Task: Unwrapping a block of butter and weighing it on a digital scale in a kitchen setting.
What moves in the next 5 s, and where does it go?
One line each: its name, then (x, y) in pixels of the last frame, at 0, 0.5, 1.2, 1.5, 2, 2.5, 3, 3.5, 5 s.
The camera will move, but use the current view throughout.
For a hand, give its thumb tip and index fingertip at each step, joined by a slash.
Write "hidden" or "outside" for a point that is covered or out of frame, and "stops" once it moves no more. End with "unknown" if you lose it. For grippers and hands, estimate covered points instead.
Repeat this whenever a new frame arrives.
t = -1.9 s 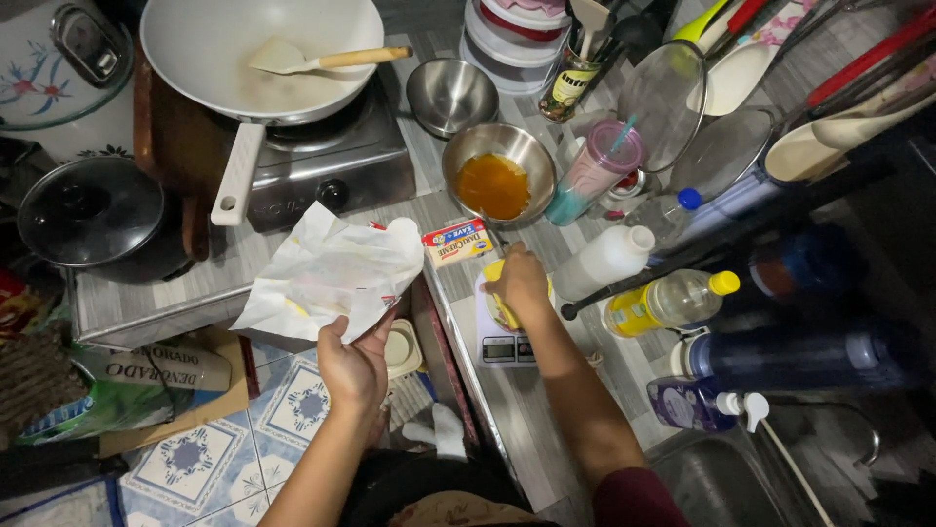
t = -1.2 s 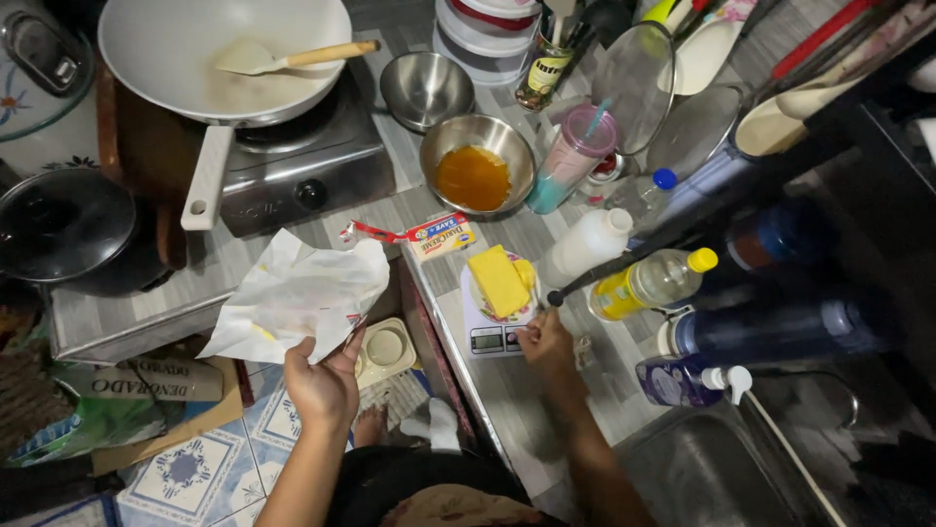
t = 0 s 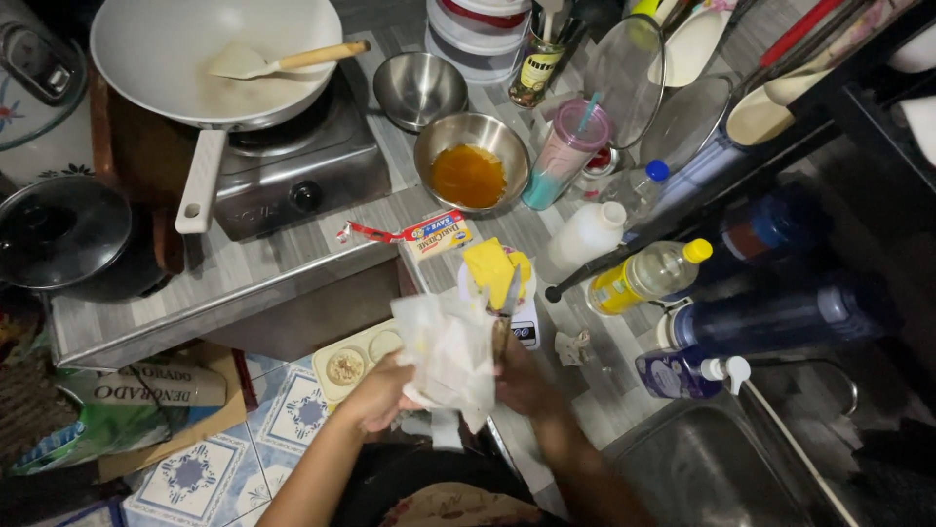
white paper butter wrapper: (446, 351) (430, 403) (483, 372) (521, 360) (571, 344) (582, 358) (595, 375) stops
small kitchen knife: (507, 307) (453, 375) (503, 352) hidden hidden hidden hidden hidden (548, 324)
butter pack in carton and paper: (437, 236) (437, 236) (437, 236) (437, 236) (442, 232) (414, 276) (460, 349) (481, 372) (482, 344)
left hand: (421, 364)/(429, 343) (389, 345)/(449, 343) (472, 324)/(478, 312) (483, 304)/(481, 297) (434, 261)/(426, 216) (391, 277)/(412, 287) (456, 360)/(459, 339) (483, 372)/(457, 344) (473, 384)/(461, 345)
right hand: (500, 327)/(487, 324) (448, 388)/(446, 370) (491, 380)/(496, 366) (534, 352)/(530, 351) (578, 356)/(589, 347) (564, 340)/(566, 336) (517, 369)/(518, 361) (486, 360)/(500, 357) (505, 350)/(506, 332)

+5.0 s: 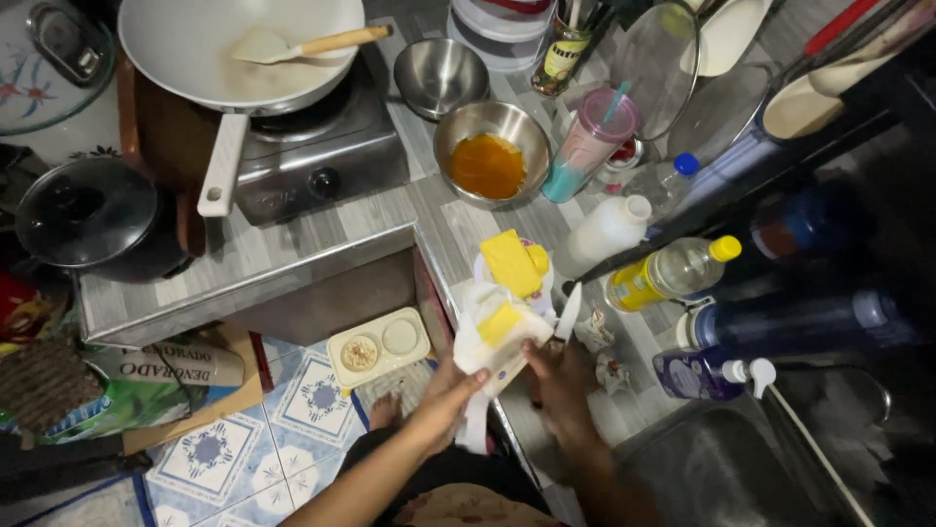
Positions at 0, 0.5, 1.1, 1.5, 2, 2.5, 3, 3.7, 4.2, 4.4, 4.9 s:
small kitchen knife: (566, 319) (539, 335) (509, 354) (489, 365) (538, 383) (570, 331) (561, 318) (580, 371) (582, 398) (583, 408) (585, 432)
butter pack in carton and paper: (497, 337) (468, 361) (387, 343) (425, 348) (437, 344) (449, 346) (463, 365) (510, 399) (524, 397) stops
left hand: (487, 376)/(476, 337) (451, 384)/(444, 358) (369, 355)/(370, 355) (402, 358)/(405, 344) (404, 350)/(399, 336) (405, 353)/(407, 346) (426, 356)/(433, 344) (492, 370)/(475, 374) (515, 336)/(517, 332) (527, 342)/(525, 340) (529, 348)/(528, 318)
right hand: (521, 344)/(522, 325) (497, 356)/(500, 350) (487, 382)/(491, 387) (464, 362)/(464, 364) (501, 380)/(501, 393) (511, 340)/(513, 344) (513, 339)/(514, 347) (542, 399)/(567, 380) (565, 409)/(565, 403) (549, 411)/(559, 385) (579, 445)/(579, 424)

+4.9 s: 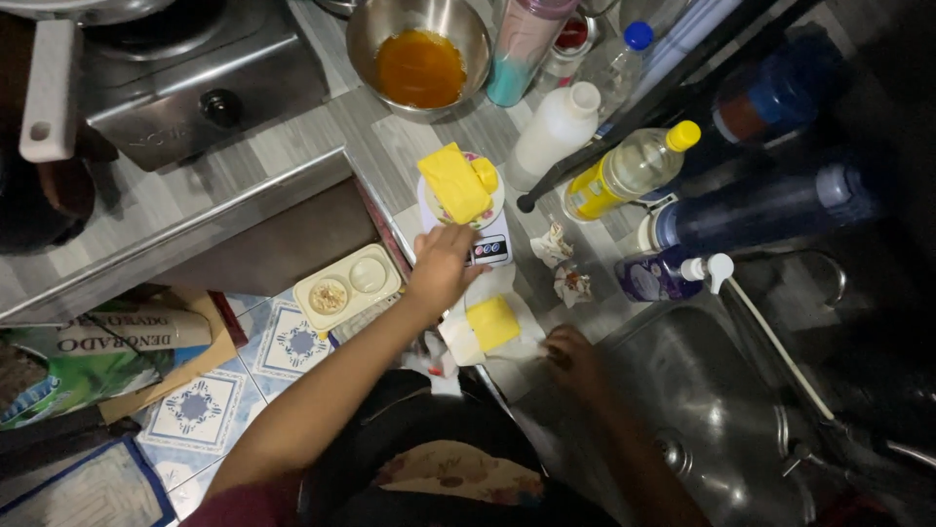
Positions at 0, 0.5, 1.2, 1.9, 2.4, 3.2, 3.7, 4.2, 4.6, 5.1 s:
small kitchen knife: (547, 347) (512, 322) (506, 330) (503, 323) (497, 323) (517, 373) (497, 316) stops
left hand: (482, 271)/(477, 240) (476, 362)/(457, 297) (475, 359)/(453, 296) (472, 357)/(451, 299) (474, 355)/(453, 308) stops
right hand: (542, 360)/(540, 341) (529, 353)/(532, 343) (519, 362)/(517, 343) (506, 350)/(512, 327) (503, 345)/(505, 327) (521, 412)/(527, 382) (502, 347)/(502, 328) stops

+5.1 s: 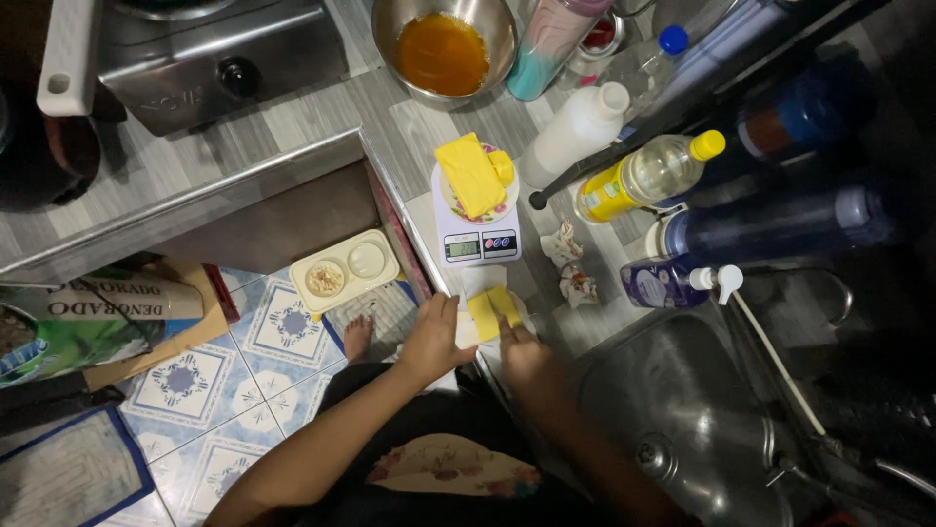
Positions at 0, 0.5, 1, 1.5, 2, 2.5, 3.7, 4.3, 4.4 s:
small kitchen knife: (500, 316) (525, 343) (530, 335) (521, 341) (528, 344) (529, 342) (544, 341) (536, 339) (536, 339)
butter pack in carton and paper: (487, 316) (490, 317) (490, 323) (485, 332) (479, 331) (485, 337) (480, 331) (485, 338) (485, 339)
left hand: (477, 349)/(459, 300) (477, 350)/(461, 304) (483, 363)/(460, 287) (476, 298)/(462, 317) (475, 298)/(489, 315) (481, 323)/(490, 319) (473, 325)/(486, 324) (487, 336)/(498, 318) (488, 337)/(498, 317)
right hand: (507, 347)/(501, 321) (542, 374)/(531, 366) (553, 371)/(544, 345) (530, 363)/(528, 341) (543, 363)/(538, 341) (542, 348)/(537, 338) (563, 355)/(568, 353) (520, 337)/(524, 338) (517, 338)/(526, 342)

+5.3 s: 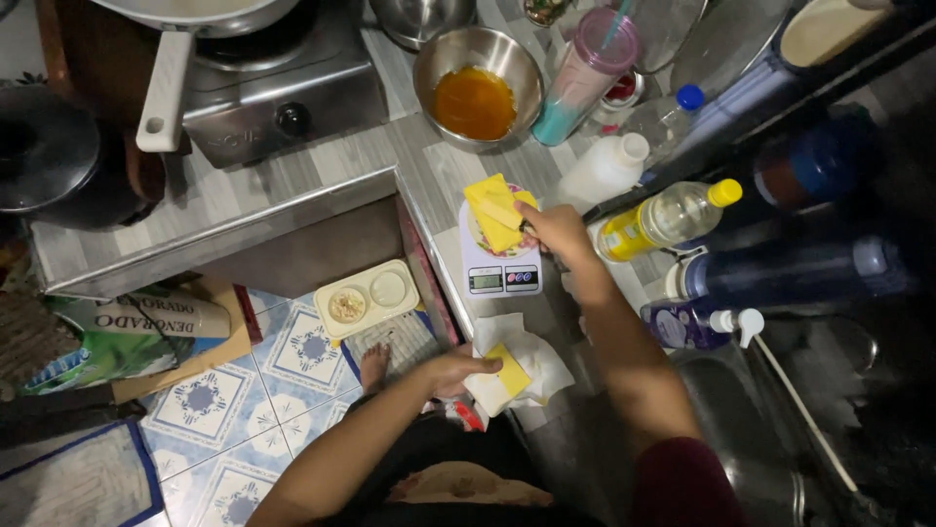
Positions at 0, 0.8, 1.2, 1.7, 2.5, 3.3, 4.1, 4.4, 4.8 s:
small kitchen knife: (516, 224) (549, 319) (558, 349) (526, 348) (519, 349) (519, 361) (550, 365) (560, 357) (558, 353)
butter pack in carton and paper: (500, 378) (508, 382) (515, 351) (512, 352) stops
left hand: (503, 368)/(512, 351) (504, 362)/(490, 344) (531, 378)/(503, 308) (509, 383)/(495, 312) stops
right hand: (516, 207)/(532, 237) (574, 344)/(569, 336) (573, 399)/(577, 351) (532, 409)/(534, 357) (522, 388)/(523, 348) (530, 429)/(528, 380) (563, 420)/(564, 385) (580, 383)/(573, 374) (583, 394)/(573, 373)

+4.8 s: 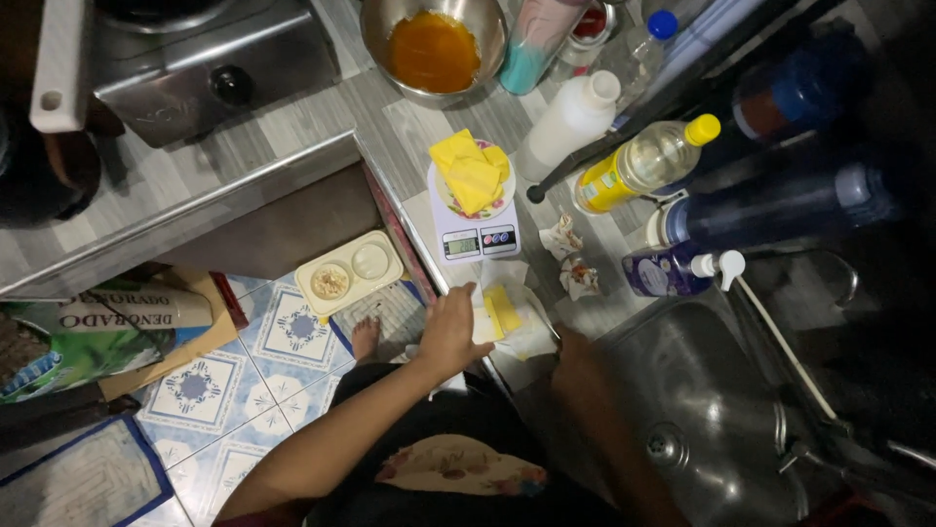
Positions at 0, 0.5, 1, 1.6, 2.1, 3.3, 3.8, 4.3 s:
small kitchen knife: (541, 313) (526, 317) (526, 325) (524, 318) (523, 313) (544, 274) (495, 140) (488, 117)
narrow cut butter slice: (505, 307) (505, 307) (505, 307) (505, 307) (509, 307) (538, 269) (484, 144) (481, 146)
left hand: (489, 348)/(473, 285) (490, 346)/(473, 283) (491, 347)/(473, 284) (490, 348)/(474, 284) (502, 352)/(493, 292) (505, 336)/(479, 279) (444, 195)/(439, 158) (470, 159)/(460, 111)
right hand: (568, 352)/(557, 331) (514, 339)/(535, 340) (514, 343)/(538, 347) (504, 333)/(541, 331) (525, 321)/(539, 336) (540, 283)/(547, 318) (483, 145)/(526, 149) (483, 134)/(518, 149)

